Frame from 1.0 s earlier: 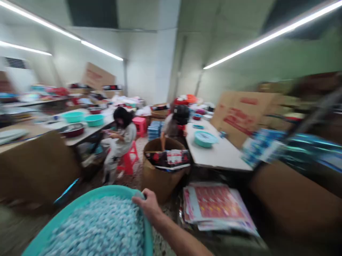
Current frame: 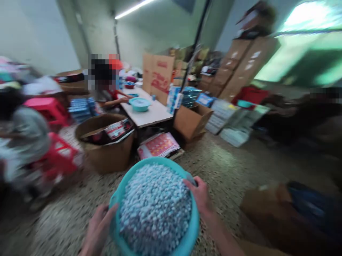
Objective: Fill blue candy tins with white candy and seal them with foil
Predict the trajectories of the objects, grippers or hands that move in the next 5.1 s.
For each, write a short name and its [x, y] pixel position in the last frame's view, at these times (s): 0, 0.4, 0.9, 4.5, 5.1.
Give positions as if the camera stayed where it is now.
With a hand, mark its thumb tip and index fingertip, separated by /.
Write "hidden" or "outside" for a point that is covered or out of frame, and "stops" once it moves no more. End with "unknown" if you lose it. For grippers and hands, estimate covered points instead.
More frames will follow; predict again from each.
teal plastic basin of white candy: [156, 208] [104, 224] outside hidden hidden
left hand: [119, 202]/[116, 208] outside unknown
right hand: [185, 181]/[190, 186] [131, 182]/[141, 183] outside unknown

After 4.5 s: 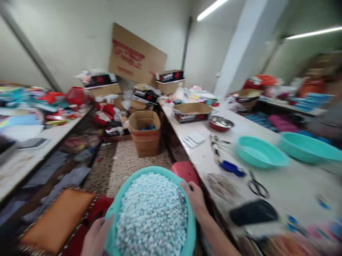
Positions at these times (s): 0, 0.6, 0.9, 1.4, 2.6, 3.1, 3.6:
teal plastic basin of white candy: [152, 215] [114, 143] [84, 139] [30, 150] [1, 164] outside outside
right hand: [181, 183]/[184, 191] [127, 130]/[132, 135] [94, 126]/[101, 129] [37, 134]/[47, 137] [9, 146]/[20, 148] [8, 147]/[20, 149] [18, 146]/[27, 150]

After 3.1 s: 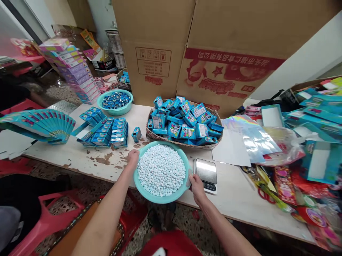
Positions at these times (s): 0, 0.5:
right hand: [189, 174]/[191, 179] [192, 182]/[190, 184]

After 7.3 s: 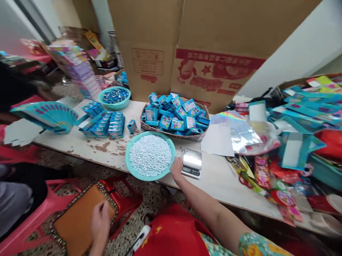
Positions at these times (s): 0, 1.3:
right hand: [176, 157]/[175, 161] [202, 131]/[206, 125]

